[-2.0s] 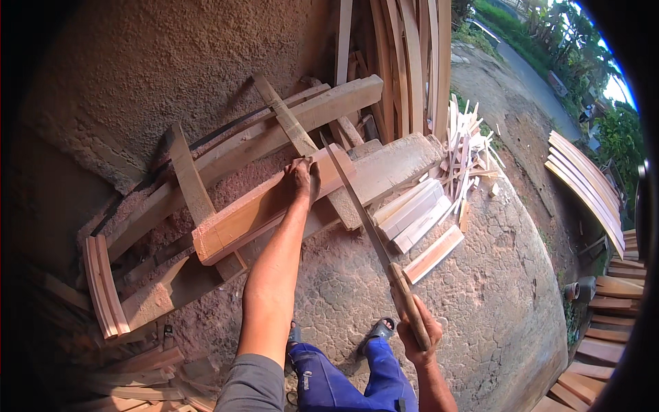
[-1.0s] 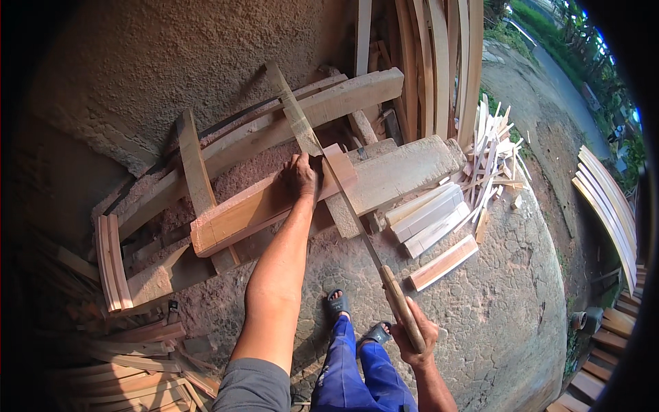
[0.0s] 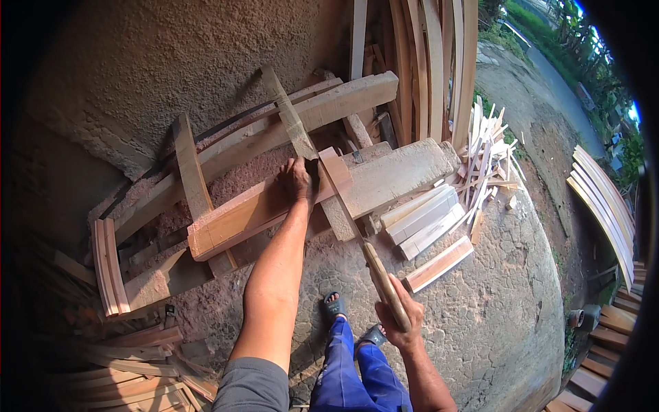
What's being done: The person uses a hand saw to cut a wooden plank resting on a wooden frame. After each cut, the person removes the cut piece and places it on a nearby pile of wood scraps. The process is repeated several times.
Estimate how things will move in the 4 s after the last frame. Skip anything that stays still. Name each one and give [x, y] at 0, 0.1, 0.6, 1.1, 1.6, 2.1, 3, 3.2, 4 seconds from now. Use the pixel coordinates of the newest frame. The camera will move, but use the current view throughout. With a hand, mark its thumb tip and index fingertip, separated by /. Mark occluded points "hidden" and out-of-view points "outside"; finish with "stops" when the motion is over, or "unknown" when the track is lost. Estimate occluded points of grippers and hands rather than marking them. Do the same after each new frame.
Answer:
hand saw with wooden handle: [361, 241] [383, 285] [388, 290] [389, 295] [385, 278] [370, 250] [379, 273] [351, 225] [364, 232]
right hand: [381, 309]/[394, 281] [395, 341]/[408, 317] [396, 341]/[409, 317] [398, 341]/[412, 318] [392, 322]/[404, 299] [382, 304]/[394, 279] [388, 319]/[398, 298] [373, 288]/[383, 262] [381, 303]/[391, 279]

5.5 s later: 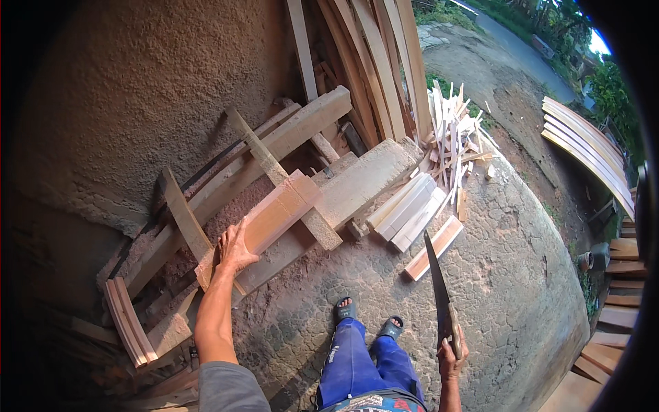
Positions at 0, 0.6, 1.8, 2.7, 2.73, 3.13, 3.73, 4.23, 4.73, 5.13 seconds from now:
hand saw with wooden handle: [444, 299] [442, 341] [441, 338] [370, 342] [368, 342] [333, 341] [334, 343] [393, 344] [407, 341] [393, 340]
reddish wooden plank: [264, 225] [342, 299] [431, 235] stops
curved wooden plank with pencil marks: [122, 324] [122, 324] [122, 324] [112, 327] [114, 326] [113, 323] [153, 304] [196, 280] [218, 275] [220, 267]
left hand: [257, 262]/[243, 219] [352, 326]/[344, 290] [317, 343]/[304, 338] [153, 355]/[139, 360] [152, 352]/[136, 358] [142, 345]/[127, 339] [199, 329]/[182, 314] [239, 292]/[208, 287] [215, 257]/[200, 266] [206, 253]/[210, 258]
right hand: [445, 344]/[456, 327] [438, 365]/[447, 357] [444, 349]/[447, 340] [359, 336]/[360, 330] [357, 335]/[358, 329] [341, 349]/[341, 342] [342, 355]/[342, 346] [398, 355]/[399, 343] [412, 350]/[414, 343] [397, 350]/[400, 344]

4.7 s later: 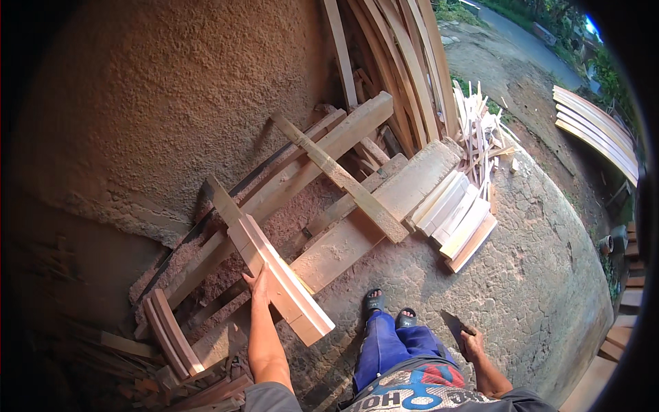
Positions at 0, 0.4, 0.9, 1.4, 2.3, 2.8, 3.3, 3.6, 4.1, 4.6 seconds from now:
hand saw with wooden handle: [456, 327] [445, 326] [450, 326] [468, 263] [426, 245] [422, 246] [421, 241] [431, 250] [415, 237] [410, 231]
curved wooden plank with pencil marks: [278, 278] [288, 266] [323, 227] stops
left hand: [269, 261]/[249, 273] [264, 257]/[264, 263] [299, 245]/[311, 245] [336, 207]/[338, 208] [357, 180]/[345, 187] [357, 181]/[342, 187] [360, 178]/[344, 187] [357, 177]/[342, 185] [357, 178]/[344, 187] [352, 180]/[340, 188]
right hand: [461, 335]/[462, 328] [450, 335]/[451, 330] [455, 338]/[458, 330] [469, 309]/[481, 291] [450, 296]/[459, 270] [447, 295]/[454, 268] [445, 290]/[451, 262] [455, 297]/[461, 271] [438, 286]/[443, 260] [431, 276]/[436, 251]

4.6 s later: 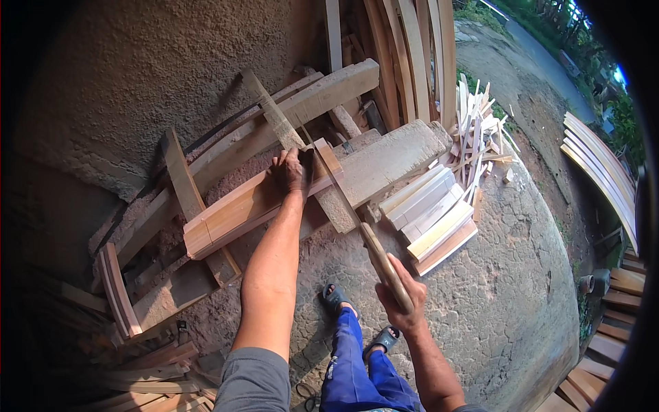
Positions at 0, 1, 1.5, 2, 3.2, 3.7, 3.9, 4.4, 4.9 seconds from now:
hand saw with wooden handle: [359, 222] [383, 263] [391, 283] [390, 288] [357, 220] [376, 251] [370, 232] [357, 208] [367, 226]
left hand: [311, 149]/[297, 157] [308, 152]/[304, 158] [303, 157]/[303, 158] [303, 153]/[301, 158] [290, 154]/[289, 156] [291, 154]/[292, 155] [298, 153]/[298, 152] stops
right hand: [377, 286]/[389, 255] [398, 322]/[408, 299] [399, 331]/[412, 309] [400, 333]/[411, 313] [377, 277]/[385, 250] [395, 305]/[405, 282] [389, 288]/[398, 264] [380, 275]/[389, 248] [388, 285]/[396, 258]

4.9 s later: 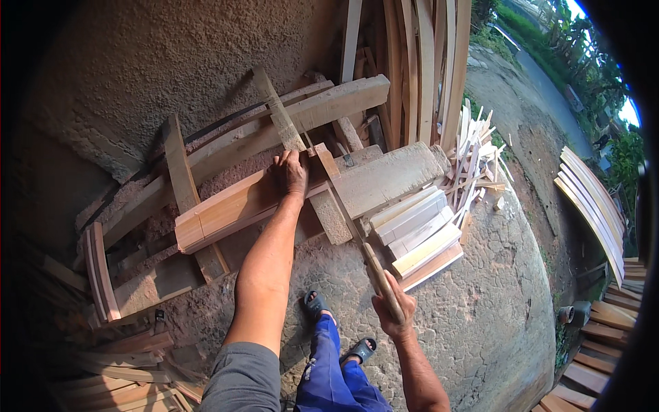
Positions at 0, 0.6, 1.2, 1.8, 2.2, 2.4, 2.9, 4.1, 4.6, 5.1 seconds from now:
hand saw with wooden handle: [360, 241] [372, 270] [390, 306] [378, 282] [379, 285] [363, 256] [353, 236] [373, 251] [343, 261] [231, 299]
curved wooden plank with pencil marks: [254, 201] [256, 200] [256, 198] [255, 199] [255, 199] [251, 200] [255, 200] [250, 198] [277, 199] [256, 200]
left hand: [301, 156]/[298, 161] [307, 157]/[303, 161] [304, 152]/[299, 160] [312, 151]/[298, 159] [312, 150]/[299, 159] [302, 150]/[292, 159] [303, 152]/[296, 159] [299, 147]/[293, 156] [203, 211]/[206, 211] [195, 220]/[191, 216]
right hand: [375, 299]/[385, 274] [382, 325]/[395, 303] [401, 369]/[418, 349] [392, 343]/[407, 321] [391, 340]/[405, 319] [375, 315]/[390, 290] [369, 296]/[380, 269] [383, 327]/[406, 302] [351, 344]/[374, 322] [257, 363]/[261, 340]

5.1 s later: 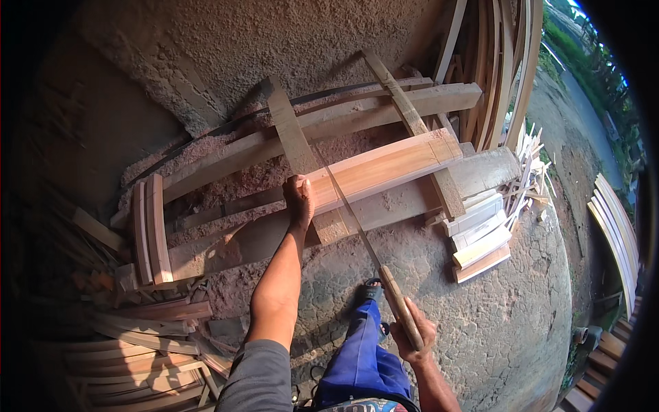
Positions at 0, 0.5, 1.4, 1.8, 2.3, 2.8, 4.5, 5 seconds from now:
hand saw with wooden handle: [375, 257] [348, 269] [346, 266] [346, 263] [336, 243] [330, 226] [344, 258] [350, 275]
left hand: [307, 182]/[301, 176] [316, 184]/[312, 188] [317, 183]/[315, 181] [318, 179]/[314, 184] [317, 179]/[314, 182] [314, 176]/[309, 182] [311, 178]/[308, 177] [307, 177]/[306, 177]
right hand: [391, 325]/[406, 298] [355, 333]/[371, 310] [354, 326]/[369, 303] [354, 320]/[367, 298] [343, 300]/[356, 277] [340, 281]/[351, 255] [353, 326]/[364, 307] [353, 322]/[366, 303]

